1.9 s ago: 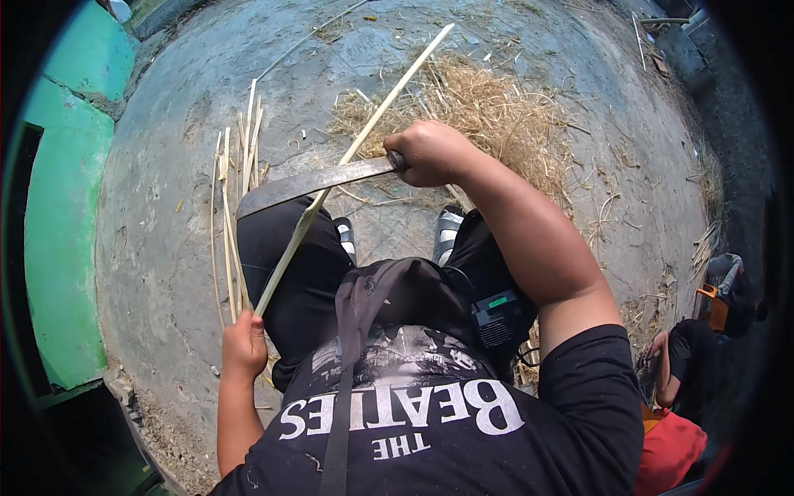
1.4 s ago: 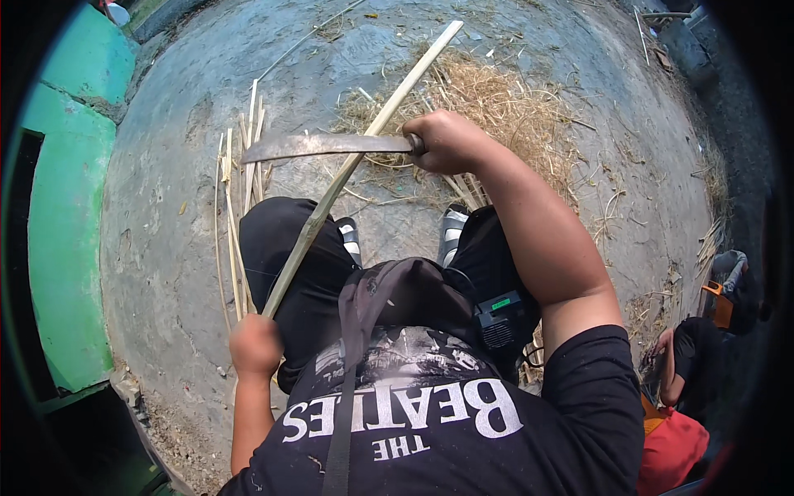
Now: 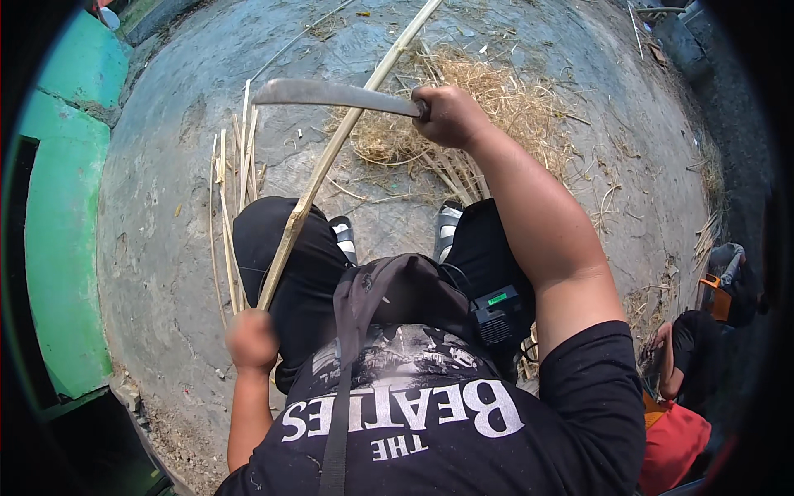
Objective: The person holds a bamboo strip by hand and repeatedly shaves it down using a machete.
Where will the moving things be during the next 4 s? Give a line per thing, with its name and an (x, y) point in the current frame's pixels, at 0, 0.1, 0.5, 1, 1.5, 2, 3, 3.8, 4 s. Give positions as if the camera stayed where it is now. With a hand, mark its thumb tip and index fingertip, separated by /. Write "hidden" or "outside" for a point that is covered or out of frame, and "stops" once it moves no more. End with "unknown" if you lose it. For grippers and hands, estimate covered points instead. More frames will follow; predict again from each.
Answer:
machete with dark handle: (347, 95) (393, 43) (368, 79) (360, 82) (374, 81) (359, 89) (331, 130) (328, 123) (313, 177)
long bamboo strip: (324, 165) (327, 169) (318, 172) (323, 175) (332, 188) (324, 176) stops
left hand: (266, 317)/(258, 324) (264, 318)/(257, 324) (256, 330)/(255, 341) (260, 328)/(257, 343) (255, 328)/(253, 338) (258, 326)/(258, 338) (263, 326)/(259, 332) stops
right hand: (416, 114)/(417, 113) (426, 101)/(426, 102) (428, 120)/(428, 116) (420, 130)/(419, 125) (427, 123)/(426, 124) (422, 127)/(419, 126) (411, 144)/(408, 140) (403, 151)/(401, 143) (397, 157)/(397, 151)

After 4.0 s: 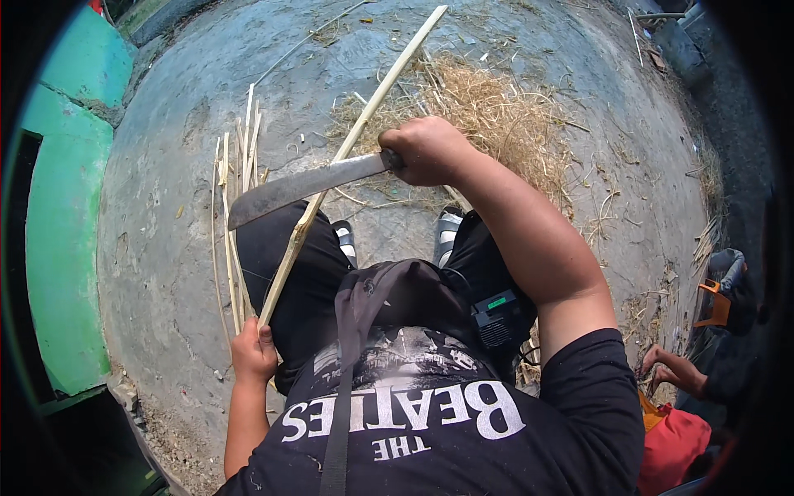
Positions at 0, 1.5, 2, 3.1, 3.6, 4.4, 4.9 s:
machete with dark handle: (318, 180) (340, 119) (347, 118) (312, 173) (317, 178) (358, 101) (356, 99)
long bamboo strip: (326, 181) (328, 187) (326, 178) (326, 180) (326, 180) (327, 198) (331, 196)
left hand: (268, 324)/(263, 332) (269, 327)/(259, 331) (268, 325)/(259, 329) (267, 324)/(260, 330) (267, 322)/(259, 333) (268, 348)/(265, 361) (267, 344)/(265, 353)
right hand: (400, 163)/(400, 156) (410, 148)/(409, 145) (419, 144)/(416, 142) (395, 160)/(395, 156) (401, 157)/(396, 153) (422, 137)/(419, 135) (424, 123)/(421, 123)

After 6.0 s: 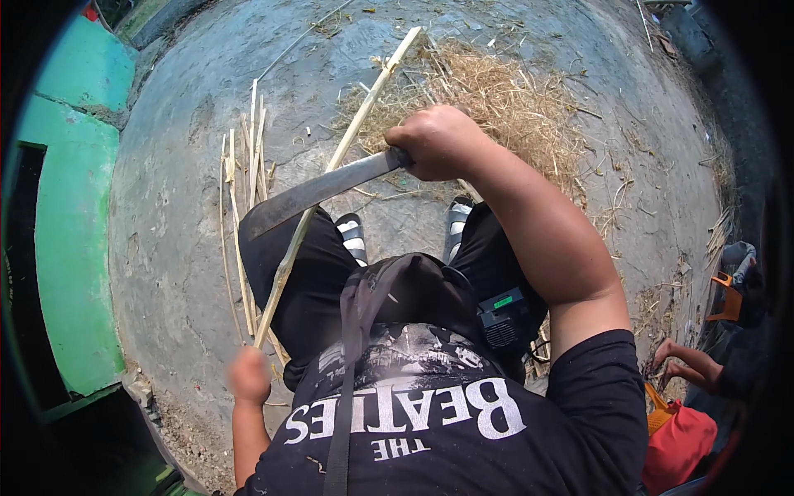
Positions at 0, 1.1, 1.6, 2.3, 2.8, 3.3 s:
machete with dark handle: (328, 185) (345, 142) (360, 114) (451, 21) (364, 81) (388, 62)
long bamboo strip: (318, 193) (324, 191) (327, 188) (330, 190) (327, 200) (333, 201)
right hand: (408, 150)/(406, 147) (432, 117)/(431, 117) (439, 114)/(439, 108) (450, 77)/(460, 79) (435, 111)/(442, 103) (446, 103)/(444, 101)

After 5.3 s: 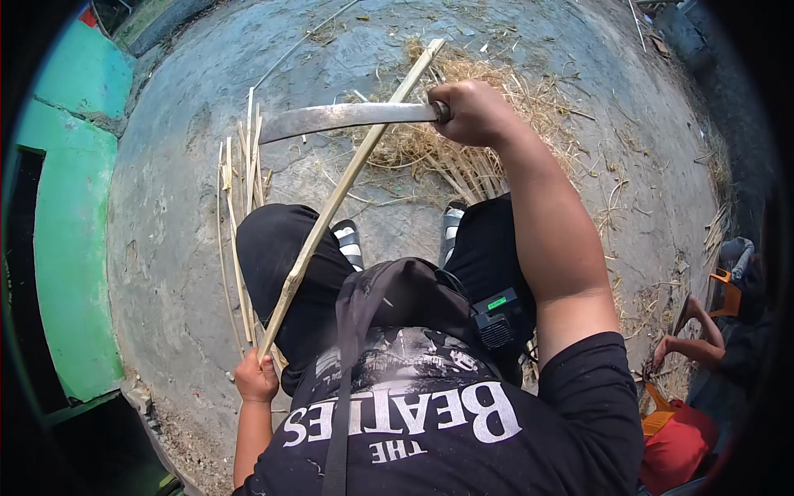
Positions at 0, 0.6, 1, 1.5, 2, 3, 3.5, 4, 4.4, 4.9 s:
machete with dark handle: (357, 114) (428, 30) (378, 97) (475, 28) (358, 115) (334, 122) (323, 154) (356, 109) (345, 117) (320, 169)
long bamboo strip: (333, 205) (338, 198) (337, 197) (343, 201) (315, 193) (321, 188) (332, 188) (336, 182) (335, 185) (330, 197)
left hand: (268, 354)/(264, 355) (271, 349)/(266, 351) (270, 349)/(266, 352) (270, 351)/(264, 351) (280, 354)/(280, 360) (277, 336)/(273, 347) (274, 337)/(269, 340) (275, 333)/(268, 332) (275, 334)/(268, 335) (276, 341)/(276, 348)
right hand: (440, 112)/(439, 113) (462, 91)/(464, 87) (452, 103)/(453, 101) (468, 85)/(476, 84) (427, 134)/(433, 123) (403, 149)/(401, 138) (403, 162)/(400, 156) (424, 142)/(422, 143) (414, 151)/(414, 149) (397, 169)/(398, 156)

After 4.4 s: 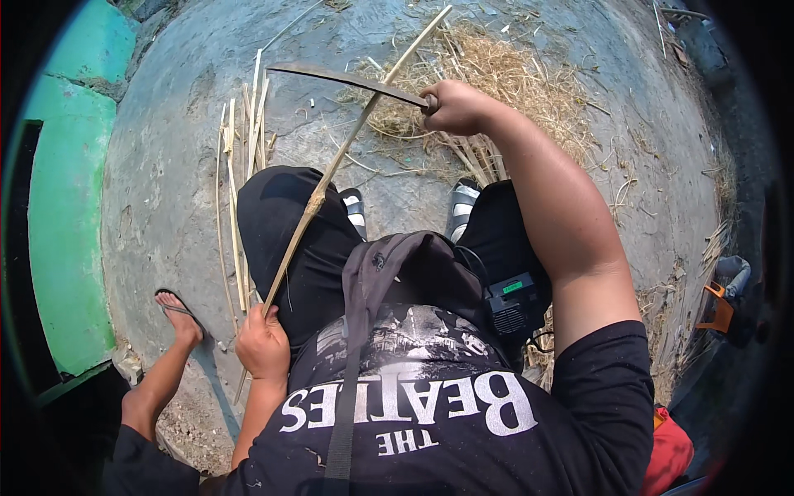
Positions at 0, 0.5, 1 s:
machete with dark handle: (357, 82) (328, 134) (342, 126)
left hand: (272, 309)/(265, 308) (273, 316)/(273, 323) (278, 316)/(270, 320)
right hand: (429, 122)/(428, 120) (410, 139)/(411, 126) (419, 147)/(413, 126)

